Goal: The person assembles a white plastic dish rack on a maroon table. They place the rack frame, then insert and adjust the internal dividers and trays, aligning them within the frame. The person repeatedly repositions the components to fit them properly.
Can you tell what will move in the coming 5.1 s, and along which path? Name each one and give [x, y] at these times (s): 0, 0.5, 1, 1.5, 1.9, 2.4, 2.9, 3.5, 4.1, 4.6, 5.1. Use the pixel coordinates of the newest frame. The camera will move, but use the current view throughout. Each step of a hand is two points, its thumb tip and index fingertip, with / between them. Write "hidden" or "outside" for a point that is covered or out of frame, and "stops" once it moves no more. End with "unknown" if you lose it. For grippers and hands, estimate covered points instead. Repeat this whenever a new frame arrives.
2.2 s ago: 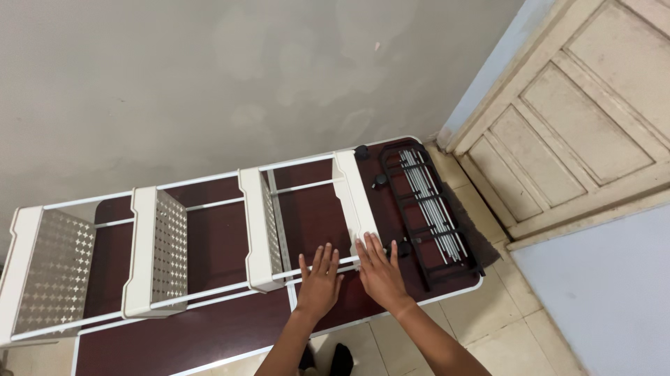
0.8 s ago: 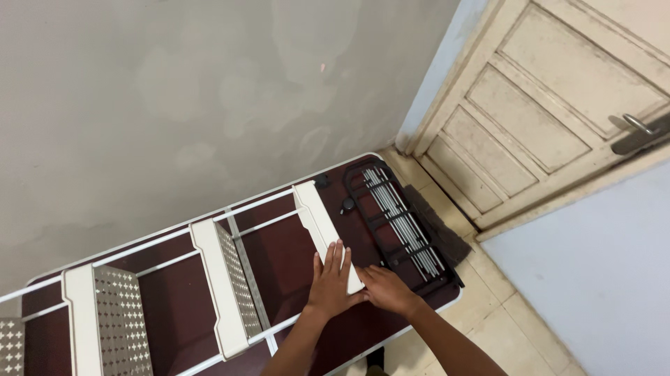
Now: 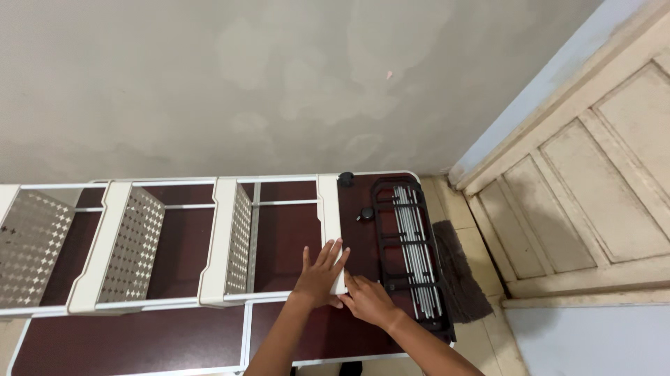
left hand: [338, 309]/[347, 249] [356, 302]/[339, 246] [356, 284]/[340, 246] [352, 279]/[338, 245] [349, 277]/[336, 245] [346, 273]/[333, 243] [344, 269]/[333, 242] [339, 240]/[330, 215] [343, 218]/[327, 187] [346, 216]/[326, 174] [346, 214]/[327, 174]
right hand: [341, 297]/[346, 270] [354, 292]/[345, 264] [358, 277]/[354, 255] [360, 270]/[357, 248] [361, 265]/[361, 247] [358, 272]/[359, 250] [361, 262]/[361, 238] [352, 230]/[356, 209] [341, 203]/[346, 183] [339, 193]/[335, 175] [338, 190]/[340, 192]

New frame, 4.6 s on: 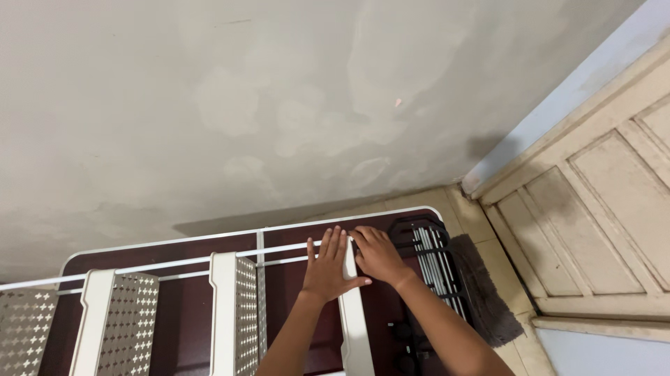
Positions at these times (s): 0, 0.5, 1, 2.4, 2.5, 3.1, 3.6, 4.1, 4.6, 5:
black caster wheel: [355, 236] [355, 239] [356, 239] [384, 269] [383, 278] [387, 294] [388, 295] [400, 303] stops
left hand: [371, 284]/[342, 232] [370, 280]/[342, 231] [370, 278]/[344, 231] [367, 277]/[347, 247] [370, 282]/[353, 253] [372, 293]/[361, 267] [375, 295]/[362, 270] [374, 312]/[364, 284] [374, 357]/[360, 323] outside/[351, 346]
right hand: [359, 253]/[352, 232] [356, 244]/[358, 244] [356, 241]/[356, 239] [381, 287]/[375, 269] [382, 293]/[377, 272] [388, 304]/[383, 289] [390, 305]/[384, 288] [392, 313]/[394, 292] [394, 338]/[395, 313] [386, 359]/[385, 330]

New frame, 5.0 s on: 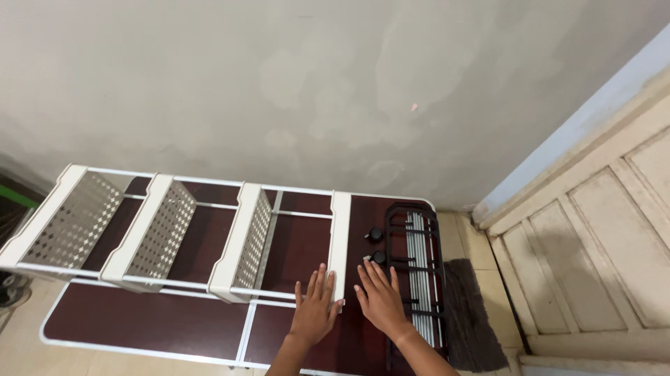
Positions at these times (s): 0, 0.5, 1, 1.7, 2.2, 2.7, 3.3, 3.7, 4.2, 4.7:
white four-tier plastic rack: [199, 238] [199, 238] [199, 238] [199, 238] [199, 238] [199, 238] [199, 238] [199, 242] [204, 238] [213, 244]
white connecting rod: [58, 269] [58, 269] [58, 269] [58, 269] [58, 269] [58, 269] [58, 269] [49, 277] [51, 271] [76, 282]
left hand: [340, 301]/[330, 272] [330, 306]/[322, 278] [293, 314]/[287, 285] [233, 326]/[227, 295] [219, 294]/[210, 265] [199, 251]/[185, 224] [179, 244]/[166, 213] [162, 243]/[172, 213] [168, 236]/[177, 207] [178, 242]/[185, 213]
right hand: [356, 288]/[360, 267] [341, 295]/[342, 272] [318, 300]/[321, 276] [268, 307]/[275, 282] [247, 280]/[253, 255] [240, 250]/[246, 228] [238, 250]/[249, 219] [245, 256]/[251, 223] [254, 252]/[260, 220] [263, 256]/[269, 226]

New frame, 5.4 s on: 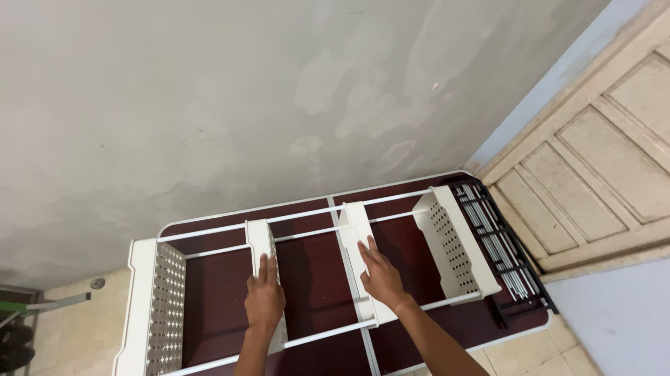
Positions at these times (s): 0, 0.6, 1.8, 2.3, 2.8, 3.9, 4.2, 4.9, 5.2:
white connecting rod: [204, 367] [207, 369] [210, 362] [210, 362] [210, 362] [210, 362] [210, 362] [225, 352] [227, 350]
left hand: [275, 288]/[272, 257] [283, 290]/[277, 263] [291, 306]/[280, 281] [291, 305]/[283, 280] [291, 306]/[284, 280] [255, 328]/[248, 297] [224, 322]/[212, 293] [178, 341]/[170, 317] [176, 340]/[169, 317]
right hand: [365, 272]/[360, 243] [361, 275]/[364, 249] [359, 280]/[361, 257] [359, 281]/[360, 262] [361, 282]/[362, 266] [276, 319]/[276, 295] [242, 325]/[240, 301] [186, 371]/[185, 347] [185, 365]/[190, 354]

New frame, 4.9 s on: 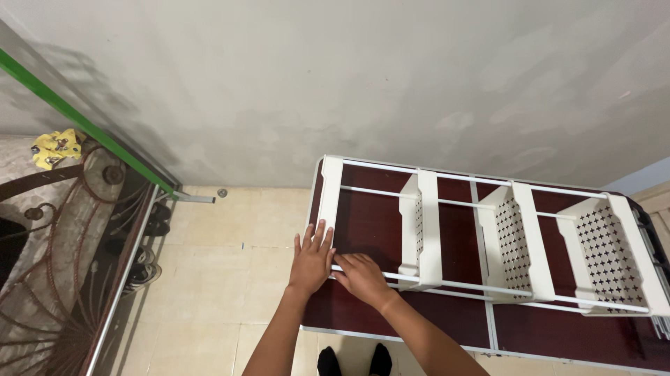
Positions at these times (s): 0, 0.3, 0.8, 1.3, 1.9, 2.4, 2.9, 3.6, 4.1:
right hand: [334, 276]/[336, 257] [333, 271]/[337, 265] [332, 270]/[338, 268] [331, 270]/[335, 266] [330, 271]/[335, 267] [329, 272]/[334, 268] [327, 275]/[333, 269] [318, 278]/[332, 276] [325, 281]/[332, 274]

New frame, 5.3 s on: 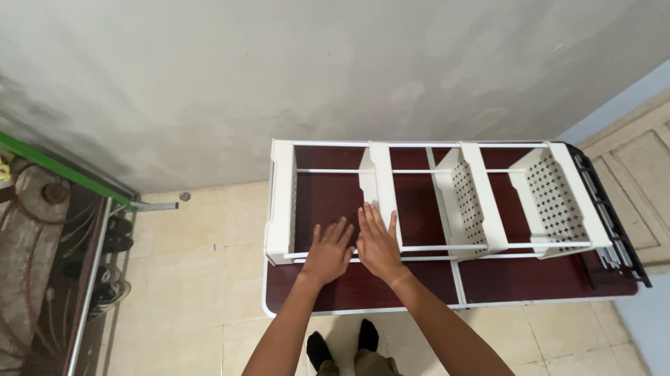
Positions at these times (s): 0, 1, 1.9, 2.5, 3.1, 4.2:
left hand: [352, 250]/[350, 225] [378, 258]/[371, 252] [380, 261]/[374, 258] [377, 257]/[369, 252] [378, 259]/[369, 256] [371, 255]/[366, 250]
right hand: [362, 236]/[363, 209] [384, 234]/[385, 215] stops

